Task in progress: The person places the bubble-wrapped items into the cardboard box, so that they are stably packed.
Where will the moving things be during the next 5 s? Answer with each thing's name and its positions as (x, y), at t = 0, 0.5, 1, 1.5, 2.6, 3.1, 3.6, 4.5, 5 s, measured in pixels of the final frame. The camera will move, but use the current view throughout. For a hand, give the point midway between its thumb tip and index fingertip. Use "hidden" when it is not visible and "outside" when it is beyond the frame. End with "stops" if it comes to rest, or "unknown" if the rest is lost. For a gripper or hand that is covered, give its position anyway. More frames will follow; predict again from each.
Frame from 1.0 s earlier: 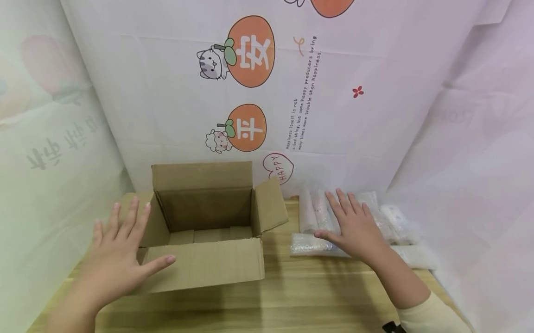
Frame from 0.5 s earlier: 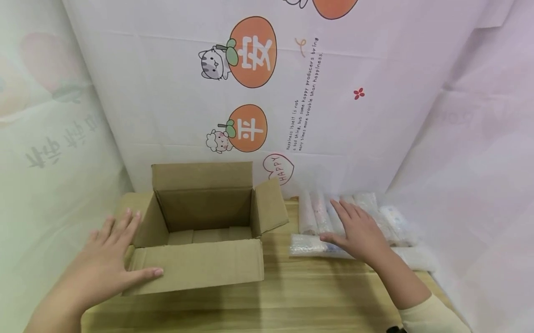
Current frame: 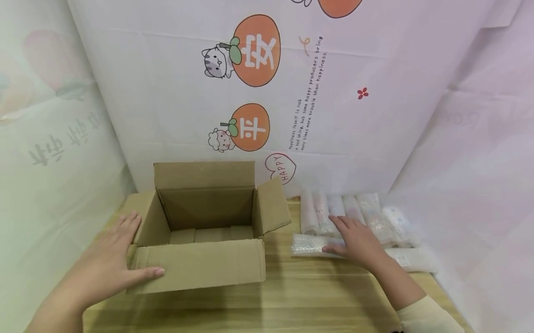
bubble-wrapped blue and white item: (326, 246) (326, 246) (327, 246) (325, 238) (322, 191) (322, 176) (298, 165) (256, 157) (228, 160)
right hand: (332, 233) (331, 244) (332, 246) (334, 239) (333, 193) (334, 178) (312, 167) (270, 159) (243, 162)

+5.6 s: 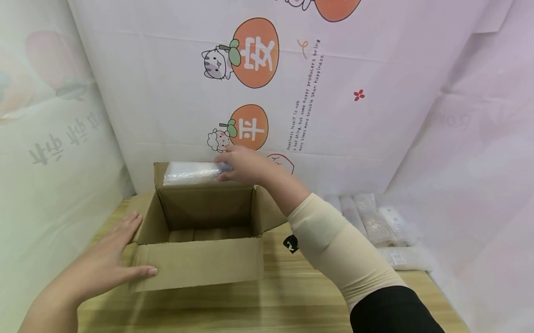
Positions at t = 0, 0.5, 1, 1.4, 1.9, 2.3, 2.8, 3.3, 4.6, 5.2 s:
bubble-wrapped blue and white item: (205, 173) (203, 185) (202, 190) (210, 234) hidden hidden hidden hidden hidden hidden
right hand: (220, 173) (218, 185) (216, 190) (215, 187) (234, 178) (265, 171) (303, 182) (328, 200) (387, 248) (388, 255)

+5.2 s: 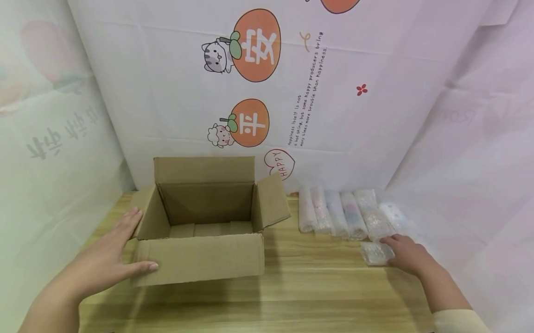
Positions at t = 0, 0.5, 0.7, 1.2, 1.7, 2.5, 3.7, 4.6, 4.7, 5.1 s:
bubble-wrapped white item: (398, 254) (391, 256) (389, 256) (384, 260) (382, 257) (363, 233) (333, 199) (304, 173) (299, 170) (279, 167)
right hand: (389, 252) (386, 253) (385, 253) (380, 254) (377, 248) (357, 224) (331, 191) (303, 167) (298, 166) (276, 163)

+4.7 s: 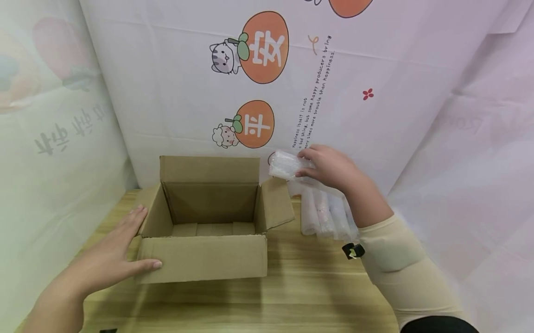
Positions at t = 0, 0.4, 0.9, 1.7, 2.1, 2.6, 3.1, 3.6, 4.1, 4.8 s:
bubble-wrapped white item: (306, 173) (286, 169) (271, 163) (231, 166) (221, 174) (218, 184) (221, 231) stops
right hand: (303, 169) (282, 165) (266, 159) (225, 163) (215, 171) (212, 183) (214, 181) (234, 168) (268, 156) (313, 169)

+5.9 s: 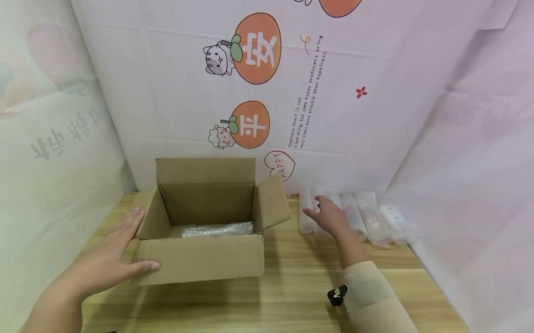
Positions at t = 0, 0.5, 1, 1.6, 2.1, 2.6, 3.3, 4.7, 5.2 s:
bubble-wrapped pale pink item: (306, 211) (306, 211) (306, 211) (305, 208) (309, 204) (308, 194) (306, 176) (251, 157) (230, 164)
right hand: (315, 204) (313, 206) (313, 212) (317, 209) (321, 204) (322, 195) (323, 177) (274, 156) (251, 160)

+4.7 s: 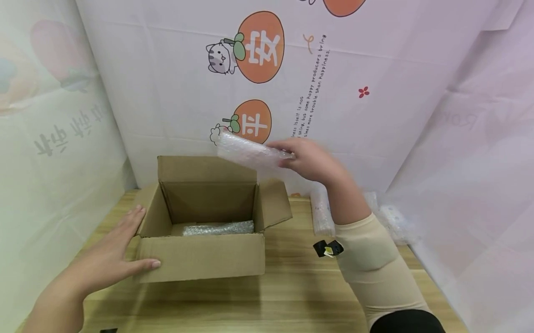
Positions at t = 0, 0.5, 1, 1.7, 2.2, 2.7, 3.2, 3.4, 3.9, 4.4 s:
bubble-wrapped pale pink item: (254, 155) (232, 162) (221, 172) (214, 184) (218, 217) stops
right hand: (277, 155) (253, 159) (240, 167) (232, 178) (234, 173) (273, 155) (310, 168) (319, 175) (328, 194) (327, 205)

